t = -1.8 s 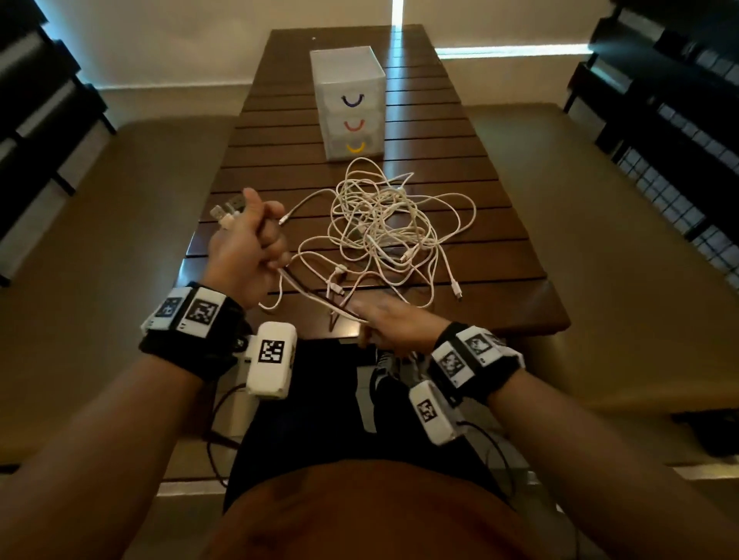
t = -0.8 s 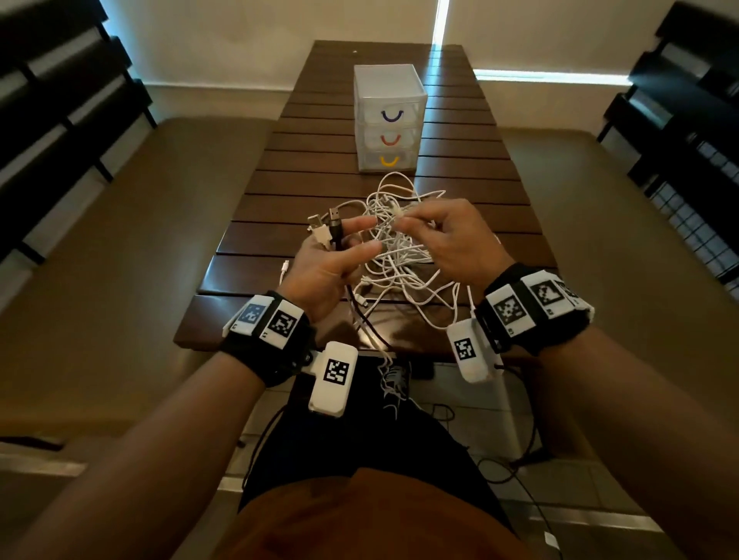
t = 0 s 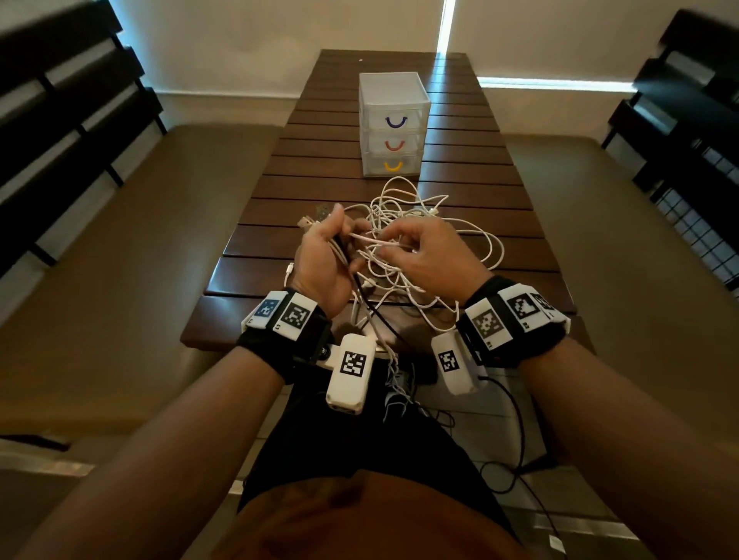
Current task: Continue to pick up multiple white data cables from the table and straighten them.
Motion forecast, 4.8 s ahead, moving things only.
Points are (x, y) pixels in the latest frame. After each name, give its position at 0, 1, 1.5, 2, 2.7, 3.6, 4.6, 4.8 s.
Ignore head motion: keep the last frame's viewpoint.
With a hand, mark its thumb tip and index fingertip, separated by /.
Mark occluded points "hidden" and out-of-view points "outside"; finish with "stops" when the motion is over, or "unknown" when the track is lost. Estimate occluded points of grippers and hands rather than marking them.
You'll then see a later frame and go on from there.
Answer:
bundle of white and black USB cables: (351, 281) (386, 270) (342, 274) (351, 279) (376, 280) (377, 288) (385, 291) (386, 294)
tangle of white cables: (402, 237) (418, 247) (399, 232) (399, 232) (415, 231) (416, 247) (419, 256) (420, 254)
white data cable: (372, 239) (454, 150) (391, 230) (440, 278) (487, 210) (488, 165) (468, 188) (513, 189)
left hand: (339, 208)/(350, 234) (417, 211)/(417, 207) (363, 196)/(381, 197) (386, 213)/(403, 210) (416, 253)/(428, 245) (415, 247)/(408, 251) (418, 255)/(418, 257) (421, 252)/(419, 258)
right hand: (377, 247)/(374, 241) (420, 137)/(395, 129) (400, 292)/(392, 273) (389, 227)/(392, 210) (484, 195)/(453, 194) (496, 159)/(485, 173) (468, 183)/(459, 192) (513, 204)/(499, 191)

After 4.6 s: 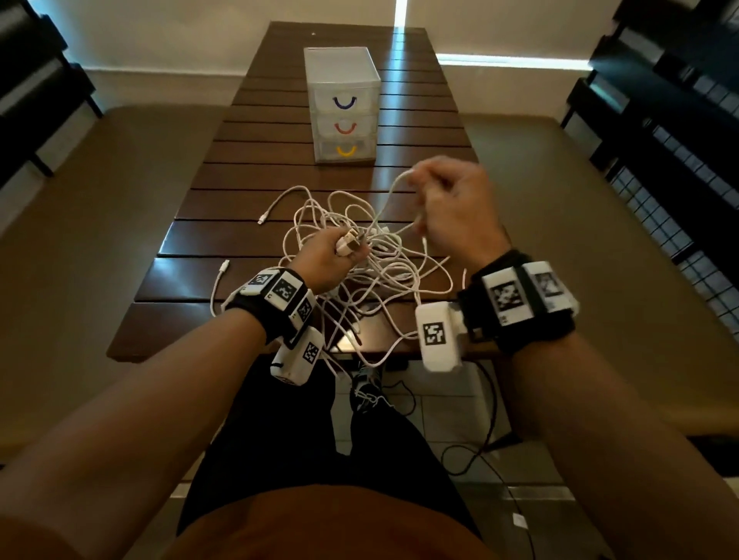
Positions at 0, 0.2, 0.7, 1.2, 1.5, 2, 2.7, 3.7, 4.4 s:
bundle of white and black USB cables: (335, 289) (336, 291) (333, 294) (311, 296) (279, 303) (307, 298) (321, 286) (350, 286) (519, 316)
tangle of white cables: (364, 252) (365, 250) (358, 254) (365, 257) (354, 222) (345, 229) stops
white data cable: (413, 176) (462, 176) (398, 201) (425, 299) (378, 292) (365, 329) (448, 266) (518, 306) (566, 386)
left hand: (368, 248)/(368, 250) (372, 245)/(369, 251) (372, 244)/(366, 253) (357, 250)/(361, 254) (329, 242)/(334, 240) (350, 263)/(351, 257) (357, 238)/(349, 245) (417, 217)/(420, 247) (606, 240)/(620, 290)
right hand: (411, 171)/(400, 181) (461, 192)/(447, 177) (397, 199)/(388, 210) (396, 291)/(377, 287) (366, 265)/(349, 245) (338, 206)/(348, 255) (436, 207)/(421, 212) (572, 287)/(556, 295) (542, 395)/(543, 411)

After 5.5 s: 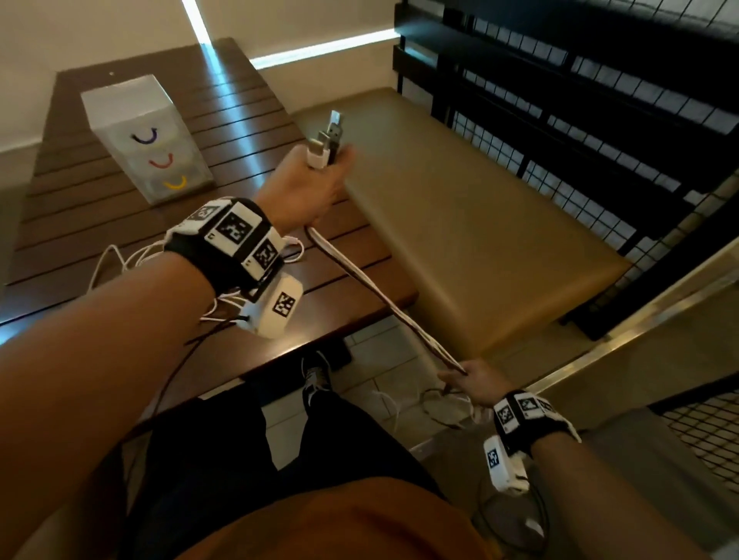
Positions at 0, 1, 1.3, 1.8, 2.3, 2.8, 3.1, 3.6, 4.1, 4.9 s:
bundle of white and black USB cables: (358, 272) (443, 266) (441, 324) (375, 303) (262, 353) (154, 332) (133, 350) (125, 357) (136, 356) (182, 321)
tangle of white cables: (162, 260) (162, 260) (162, 260) (162, 260) (162, 260) (162, 260) (162, 260) (162, 260) (162, 260) (211, 263)
white data cable: hidden hidden hidden hidden hidden hidden (249, 232) (243, 230) (238, 226) (205, 171)
left hand: (353, 150)/(339, 187) (418, 215)/(388, 238) (419, 298)/(389, 297) (406, 286)/(408, 311) (284, 283)/(292, 283) (86, 270)/(105, 296) (58, 274)/(89, 296) (73, 280)/(97, 301) (115, 276)/(134, 296) (189, 245)/(202, 255)
right hand: (435, 372)/(445, 387) (442, 338)/(457, 355) (468, 403)/(462, 382) (411, 234)/(380, 250) (224, 253)/(251, 294) (198, 316)/(217, 351) (225, 266)/(230, 277) (220, 265)/(221, 265) (221, 266)/(221, 268) (204, 142)/(201, 149)

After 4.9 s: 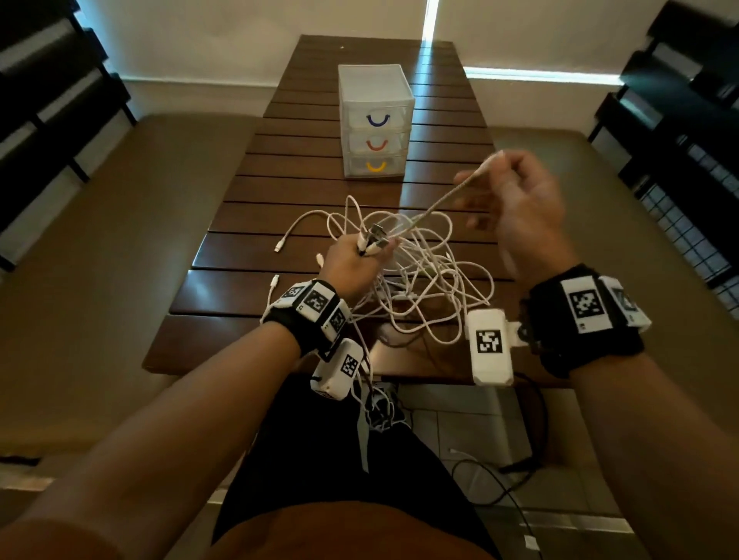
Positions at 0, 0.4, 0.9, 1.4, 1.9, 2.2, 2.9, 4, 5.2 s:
bundle of white and black USB cables: (356, 300) (310, 303) (284, 304) (321, 317) (317, 302) (333, 299) (350, 295) (359, 289) (341, 297)
tangle of white cables: (413, 266) (375, 245) (347, 248) (360, 255) (369, 246) (385, 252) (377, 257) (379, 267) (362, 243)
white data cable: (462, 185) (419, 248) (431, 237) (371, 237) (440, 155) (432, 207) (490, 120) (495, 252) (492, 284)
left hand: (396, 238)/(396, 249) (326, 227)/(343, 226) (298, 228)/(314, 222) (352, 253)/(349, 210) (358, 247)/(348, 259) (375, 241)/(365, 241) (385, 240)/(381, 249) (388, 245)/(398, 254) (385, 225)/(395, 237)
right hand: (486, 161)/(481, 167) (416, 280)/(409, 251) (449, 226)/(426, 228) (353, 221)/(350, 258) (454, 149)/(444, 166) (437, 218)/(434, 188) (513, 108)/(495, 117) (502, 186)/(506, 133) (501, 279)/(472, 296)

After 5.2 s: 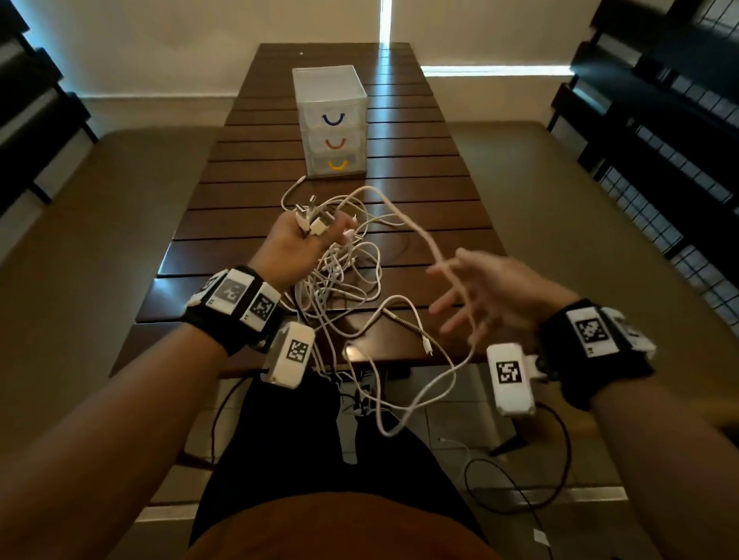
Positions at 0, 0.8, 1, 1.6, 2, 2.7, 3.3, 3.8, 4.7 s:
bundle of white and black USB cables: (303, 289) (292, 333) (329, 330) (360, 316) (373, 306) (390, 292) (373, 298) (398, 310) (449, 335)
white data cable: (445, 263) (363, 381) (379, 380) (387, 368) hidden hidden hidden hidden hidden
left hand: (339, 216)/(351, 227) (308, 288)/(345, 269) (351, 294)/(372, 295) (393, 274)/(383, 267) (408, 244)/(403, 260) (399, 194)/(417, 236) (416, 202)/(377, 231) (449, 211)/(405, 247) (536, 259)/(491, 289)
right hand: (452, 258)/(428, 278) (383, 230)/(377, 242) (364, 249)/(351, 267) (376, 241)/(372, 219) (385, 219)/(383, 203) (383, 231)/(390, 202) (423, 349)/(435, 335) (499, 372)/(502, 363) (502, 479)/(499, 437)

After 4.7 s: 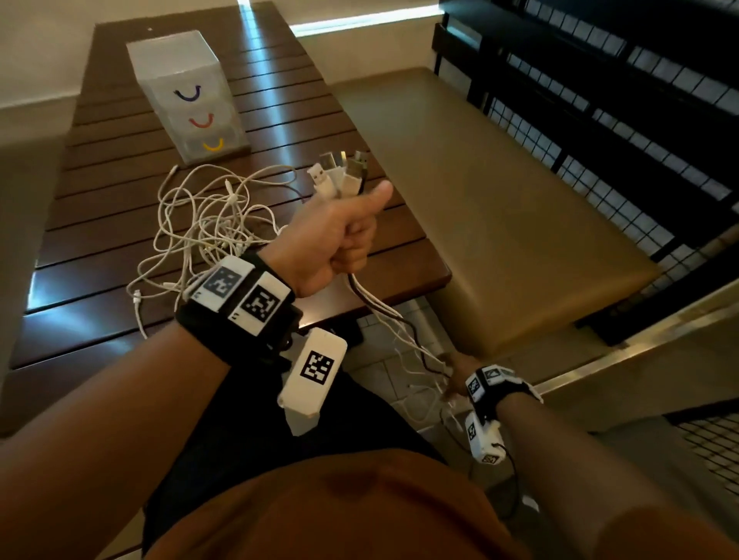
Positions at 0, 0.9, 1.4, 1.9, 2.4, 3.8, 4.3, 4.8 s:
bundle of white and black USB cables: (358, 286) (305, 310) (221, 335) (175, 343) (180, 337) (208, 321) (218, 307) (170, 287)
tangle of white cables: (214, 225) (214, 225) (214, 225) (219, 205) (223, 206) (173, 199) stops
white data cable: hidden hidden hidden (275, 235) (271, 236) (267, 246) (242, 255) (258, 237)
left hand: (388, 186)/(352, 225) (306, 251)/(317, 244) (254, 279)/(256, 290) (192, 273)/(203, 286) (194, 272)/(210, 277) (209, 251)/(211, 259) (196, 217)/(219, 239) (89, 179)/(136, 228)
right hand: (446, 402)/(439, 367) (259, 218)/(264, 244) (191, 230)/(180, 241) (241, 204)/(245, 207) (260, 219)/(256, 226) (205, 271)/(206, 262) (210, 258)/(215, 259) (279, 254)/(286, 254)

